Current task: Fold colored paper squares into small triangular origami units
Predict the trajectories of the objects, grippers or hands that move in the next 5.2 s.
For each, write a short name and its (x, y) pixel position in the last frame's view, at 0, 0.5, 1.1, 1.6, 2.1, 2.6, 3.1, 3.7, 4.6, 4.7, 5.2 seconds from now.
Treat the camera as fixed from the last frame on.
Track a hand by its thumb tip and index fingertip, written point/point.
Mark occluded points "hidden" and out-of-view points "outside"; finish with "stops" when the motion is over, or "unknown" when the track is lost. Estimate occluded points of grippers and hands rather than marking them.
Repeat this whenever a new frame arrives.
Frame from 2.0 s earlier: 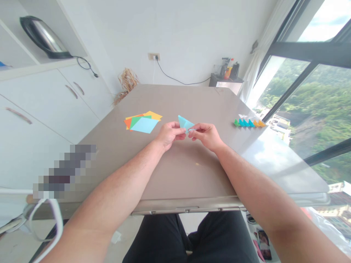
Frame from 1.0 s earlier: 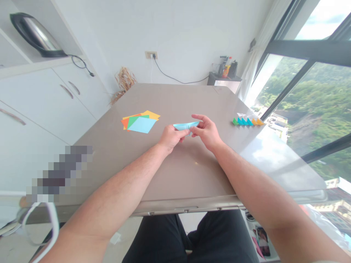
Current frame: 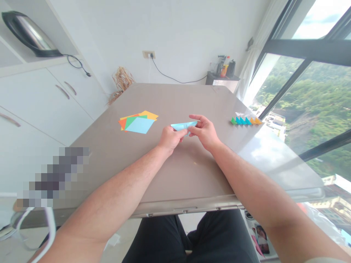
right hand: (189, 128)/(189, 117) (188, 128)/(189, 118) (189, 126)/(190, 118) (192, 124)/(192, 117) (189, 127)/(190, 128) (187, 131)/(189, 133) (187, 132)/(189, 135) (185, 134)/(187, 136) (186, 133)/(189, 136) (187, 133)/(189, 135) (189, 129)/(193, 131)

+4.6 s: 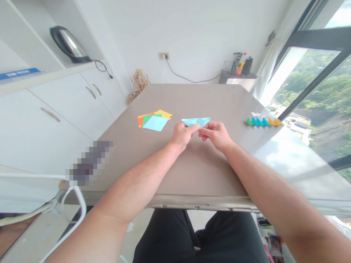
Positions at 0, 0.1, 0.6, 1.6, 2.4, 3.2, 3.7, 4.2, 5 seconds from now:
light blue folded paper: (196, 122) (196, 122) (196, 122) (200, 125) (199, 127) (197, 128) (198, 130) (199, 132) (201, 131)
left hand: (199, 127)/(192, 132) (199, 127)/(192, 132) (200, 126)/(191, 132) (199, 127)/(197, 126) (199, 128)/(198, 121) (197, 127)/(196, 124) (197, 128)/(195, 124) (196, 130)/(195, 126) (197, 129)/(196, 127)
right hand: (199, 132)/(202, 134) (200, 132)/(202, 133) (203, 128)/(206, 130) (204, 127)/(200, 122) (201, 127)/(201, 124) (202, 128)/(196, 125) (203, 128)/(198, 127) stops

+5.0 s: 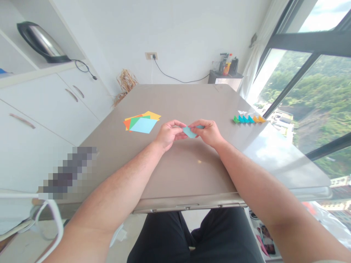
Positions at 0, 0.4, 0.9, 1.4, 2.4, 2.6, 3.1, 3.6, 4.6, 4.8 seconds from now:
right hand: (191, 129)/(189, 128) (191, 129)/(189, 127) (192, 130)/(188, 128) (195, 128)/(193, 126) (193, 130)/(194, 126) (194, 127)/(195, 125) (195, 126)/(195, 125) (191, 124)/(197, 123) (188, 128)/(191, 128) (189, 127)/(192, 127)

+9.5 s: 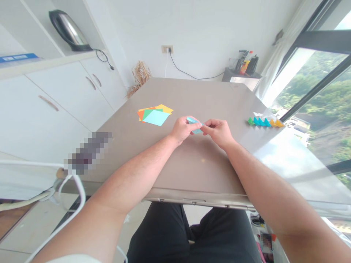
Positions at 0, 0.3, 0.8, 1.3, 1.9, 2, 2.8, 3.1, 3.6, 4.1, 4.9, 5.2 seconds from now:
light blue folded paper: (196, 126) (195, 125) (195, 123) (196, 121) (198, 124) (199, 124) (194, 117) (201, 117) (199, 124) stops
left hand: (201, 124)/(198, 125) (202, 124)/(199, 125) (198, 119)/(193, 124) (192, 115)/(188, 119) (195, 114)/(193, 119) (196, 115)/(193, 120) (189, 111)/(188, 115) (203, 123)/(204, 121) (197, 120)/(194, 118) stops
right hand: (200, 127)/(203, 131) (199, 126)/(203, 130) (201, 124)/(203, 128) (206, 121)/(208, 125) (204, 125)/(205, 127) (204, 125)/(205, 128) (206, 117)/(207, 120) (200, 120)/(200, 117) (204, 122)/(203, 120) (204, 123)/(202, 119) (206, 123)/(203, 118) (207, 124)/(204, 120)

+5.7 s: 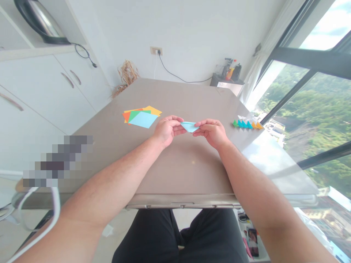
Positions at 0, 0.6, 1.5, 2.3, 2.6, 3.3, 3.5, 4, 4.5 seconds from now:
left hand: (180, 124)/(181, 121) (183, 120)/(179, 119) (185, 122)/(181, 119) (186, 123)/(183, 120) (187, 124)/(184, 121) (190, 125)/(186, 122) (189, 124)/(185, 120) (188, 124)/(185, 122) (191, 128)/(190, 128)
right hand: (200, 128)/(196, 126) (196, 124)/(195, 116) (194, 123)/(194, 123) (193, 123)/(195, 127) (193, 125)/(194, 127) (190, 126)/(192, 129) (191, 126)/(193, 129) (191, 127)/(194, 130) (191, 129)/(193, 132)

